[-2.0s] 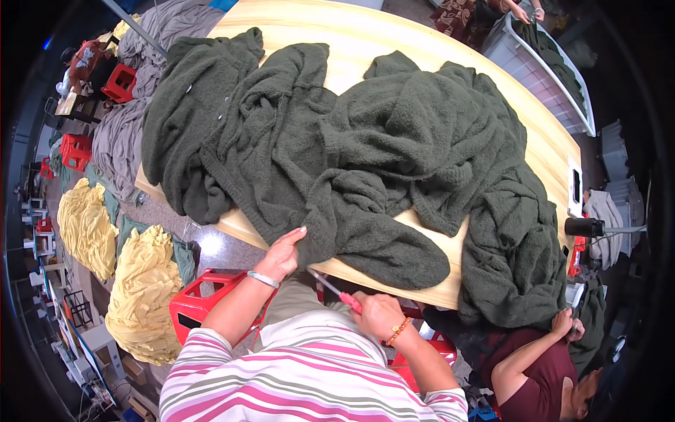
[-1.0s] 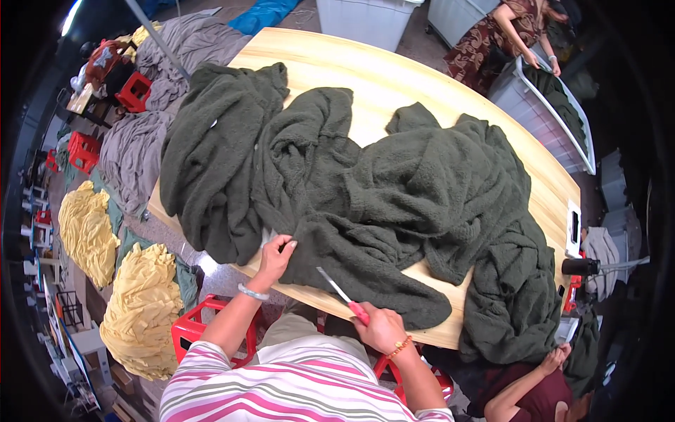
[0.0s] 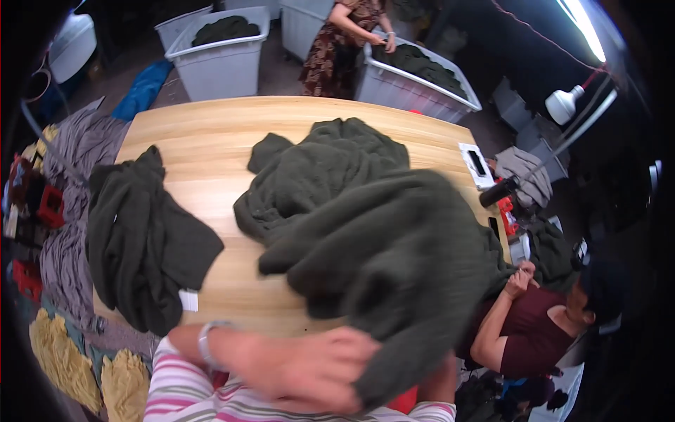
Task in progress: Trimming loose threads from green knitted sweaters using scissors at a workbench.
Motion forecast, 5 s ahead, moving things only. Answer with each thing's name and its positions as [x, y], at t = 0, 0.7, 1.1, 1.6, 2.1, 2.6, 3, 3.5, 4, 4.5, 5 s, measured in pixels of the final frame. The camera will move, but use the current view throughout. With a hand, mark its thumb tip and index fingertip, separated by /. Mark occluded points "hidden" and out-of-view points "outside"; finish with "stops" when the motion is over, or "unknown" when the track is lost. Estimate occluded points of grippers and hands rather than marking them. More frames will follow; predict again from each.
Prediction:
red-handled metal trimming tool: [311, 325] [361, 299] [344, 293] [337, 306] [334, 320] [329, 320] [317, 318] [298, 306] [293, 307] [279, 309] [295, 309]
dark green knitted sweater: [390, 264] [431, 245] stops
dark green buttoned knitted sweater: [301, 179] [303, 200] [298, 206] [293, 219] [288, 225] [287, 225] [285, 222] [283, 222] [279, 220] [284, 222] [287, 219]
left hand: [340, 407]/[356, 405] [285, 287]/[286, 266] [312, 284]/[316, 264] [310, 308]/[315, 287] [311, 318]/[314, 297] [309, 321]/[312, 299] [291, 313]/[283, 291] [292, 314]/[286, 291] [277, 310]/[273, 292] [264, 306]/[264, 291] [270, 307]/[269, 289]
right hand: [420, 274]/[423, 254] [365, 318]/[368, 298] [347, 313]/[348, 296] [343, 324]/[345, 314] [342, 335]/[345, 326] [338, 333]/[337, 323] [328, 331]/[326, 320] [308, 319]/[312, 311] [304, 321]/[306, 312] [291, 322]/[295, 314] [304, 323]/[309, 316]

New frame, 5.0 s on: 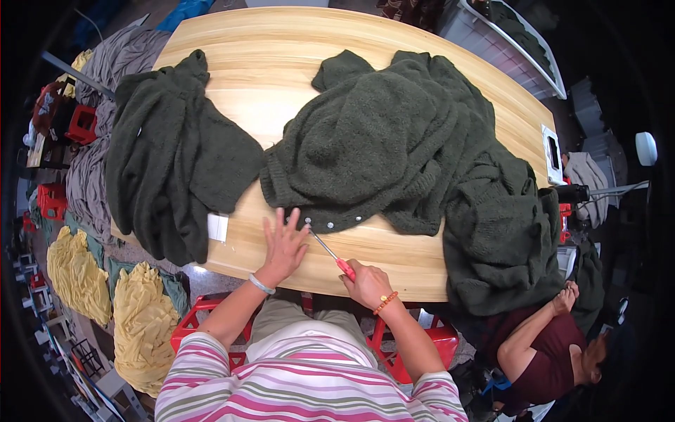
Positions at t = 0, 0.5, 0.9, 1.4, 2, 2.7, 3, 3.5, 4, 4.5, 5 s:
red-handled metal trimming tool: [336, 258] [354, 260] [368, 262] [386, 258] [385, 264] [383, 271] [374, 284] [378, 264] [387, 267] [368, 282] [365, 264]
dark green buttoned knitted sweater: [350, 151] [350, 148] [351, 147] [353, 148] [350, 149] [346, 170] [347, 170] [337, 169] [355, 176] stops
left hand: [307, 248]/[311, 228] [328, 248]/[335, 232] [336, 247]/[341, 230] [361, 225]/[361, 218] [364, 228]/[362, 224] [356, 236]/[359, 230] [354, 241]/[354, 239] [274, 173]/[251, 163] [341, 241]/[343, 238] [327, 233]/[333, 228] [322, 216]/[326, 217]
right hand: [343, 278]/[350, 271] [359, 281]/[367, 275] [371, 281]/[377, 275] [383, 278]/[391, 276] [386, 284]/[394, 281] [384, 292]/[392, 289] [377, 302]/[384, 298] [380, 285]/[387, 280] [388, 289]/[393, 281] [373, 305]/[381, 297] [369, 287]/[375, 277]

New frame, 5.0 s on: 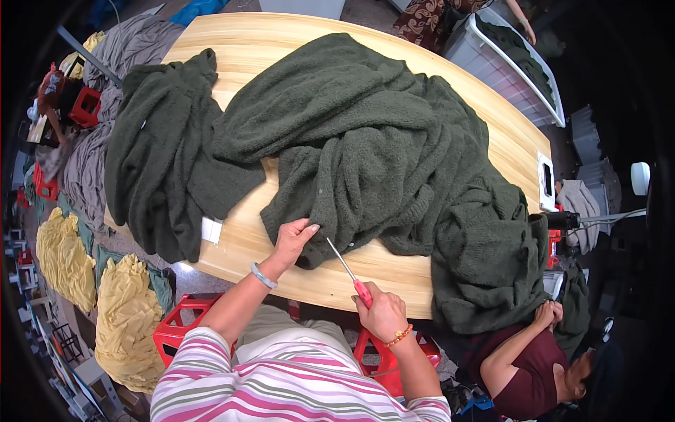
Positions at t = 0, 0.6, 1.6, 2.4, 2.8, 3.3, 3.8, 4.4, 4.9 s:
red-handled metal trimming tool: [354, 277] [374, 254] [378, 268] [384, 275] [380, 274] [378, 260] [368, 270] [382, 283] hidden
dark green buttoned knitted sweater: [350, 190] [352, 200] [356, 189] [355, 188] [358, 191] [360, 186] [357, 188] [350, 187] [325, 265]
left hand: [316, 228]/[320, 229] [353, 280]/[344, 284] [341, 199]/[345, 194] [347, 255]/[342, 260] [335, 198]/[341, 198] [351, 209]/[354, 209] [345, 216]/[345, 216] [325, 264]/[319, 229] [268, 332]/[286, 279]
right hand: [357, 300]/[363, 291] [364, 279]/[369, 265] [371, 288]/[375, 286] [379, 293]/[386, 292] [376, 292]/[383, 291] [374, 283]/[383, 282] [368, 289]/[376, 287] [378, 302]/[385, 301] [346, 306]/[351, 298]

